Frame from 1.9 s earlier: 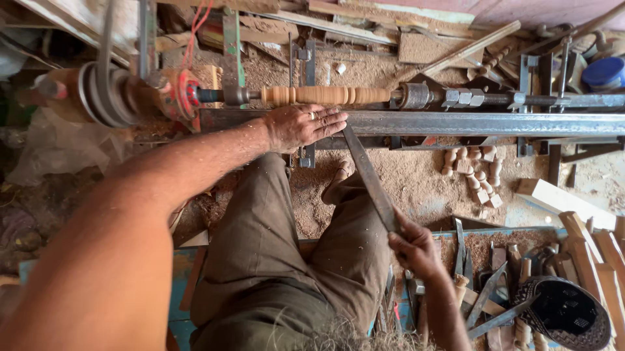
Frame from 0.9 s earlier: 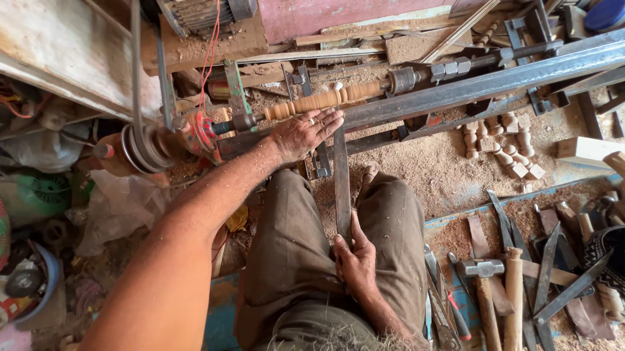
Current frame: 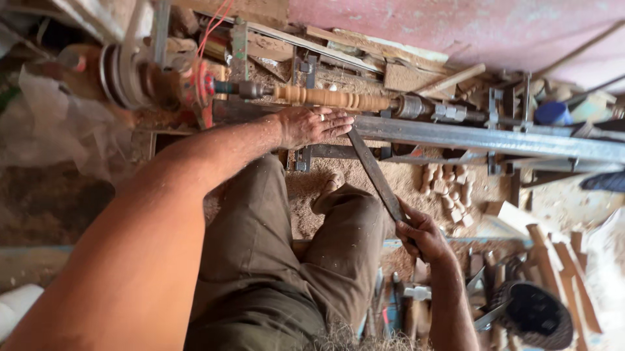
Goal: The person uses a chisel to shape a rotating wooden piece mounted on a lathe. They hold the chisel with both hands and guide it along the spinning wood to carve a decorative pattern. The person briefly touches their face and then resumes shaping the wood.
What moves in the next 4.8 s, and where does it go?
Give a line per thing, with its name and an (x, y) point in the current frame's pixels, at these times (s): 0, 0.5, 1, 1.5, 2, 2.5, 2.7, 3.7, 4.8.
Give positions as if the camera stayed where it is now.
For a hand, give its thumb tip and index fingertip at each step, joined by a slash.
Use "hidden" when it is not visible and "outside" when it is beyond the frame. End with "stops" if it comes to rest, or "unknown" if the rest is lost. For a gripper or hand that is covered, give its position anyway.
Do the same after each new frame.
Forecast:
long flat steel chisel: (376, 178) (355, 179) (331, 183) (346, 182) (376, 172) (346, 179) (339, 179) (356, 186) (349, 179)
left hand: (324, 128)/(351, 125) (328, 132)/(354, 124) (314, 140)/(350, 124) (326, 131)/(354, 123) (322, 134)/(354, 123) (324, 133)/(354, 121) (317, 137)/(351, 122) (328, 129)/(356, 132) (323, 128)/(353, 128)
right hand: (399, 223)/(397, 198) (358, 239)/(367, 213) (310, 233)/(331, 209) (339, 240)/(352, 212) (398, 226)/(397, 198) (338, 239)/(352, 212) (323, 235)/(341, 209) (358, 247)/(368, 224) (342, 243)/(356, 219)

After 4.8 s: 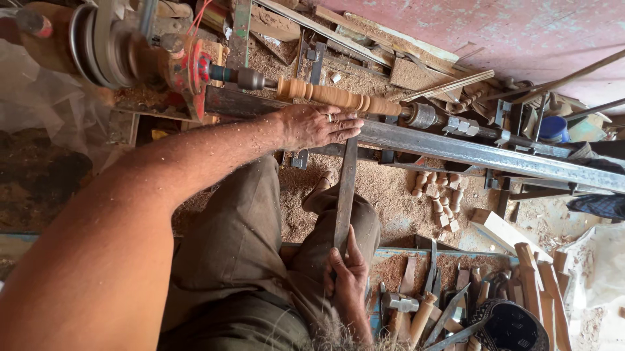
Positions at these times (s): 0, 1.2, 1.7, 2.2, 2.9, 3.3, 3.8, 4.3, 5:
long flat steel chisel: (347, 185) (376, 181) (347, 186) (328, 188) (330, 187) (338, 191) (324, 186) (370, 184) (339, 185)
left hand: (326, 126)/(358, 130) (326, 131)/(348, 126) (321, 128)/(340, 125) (319, 126)/(339, 124) (320, 122)/(342, 125) (320, 128)/(344, 133) (320, 122)/(345, 129) stops
right hand: (333, 251)/(350, 226) (396, 232)/(395, 207) (351, 246)/(360, 220) (316, 248)/(333, 223) (320, 247)/(335, 221) (333, 247)/(346, 222) (305, 239)/(327, 215) (383, 233)/(385, 208) (331, 240)/(346, 216)

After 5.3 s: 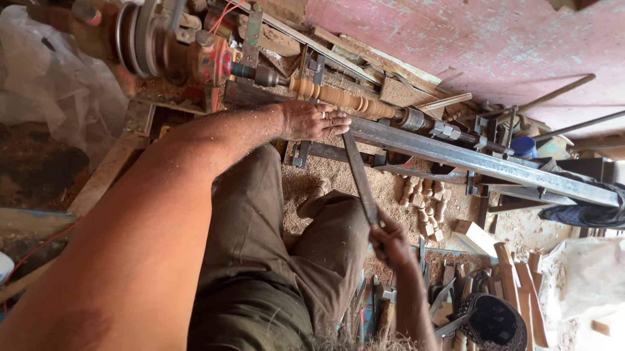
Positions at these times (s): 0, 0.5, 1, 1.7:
long flat steel chisel: (360, 178) (346, 180) (325, 179) (345, 178)
right hand: (375, 226)/(375, 204) (348, 235)/(357, 212) (308, 232)/(325, 210) (346, 234)/(354, 212)

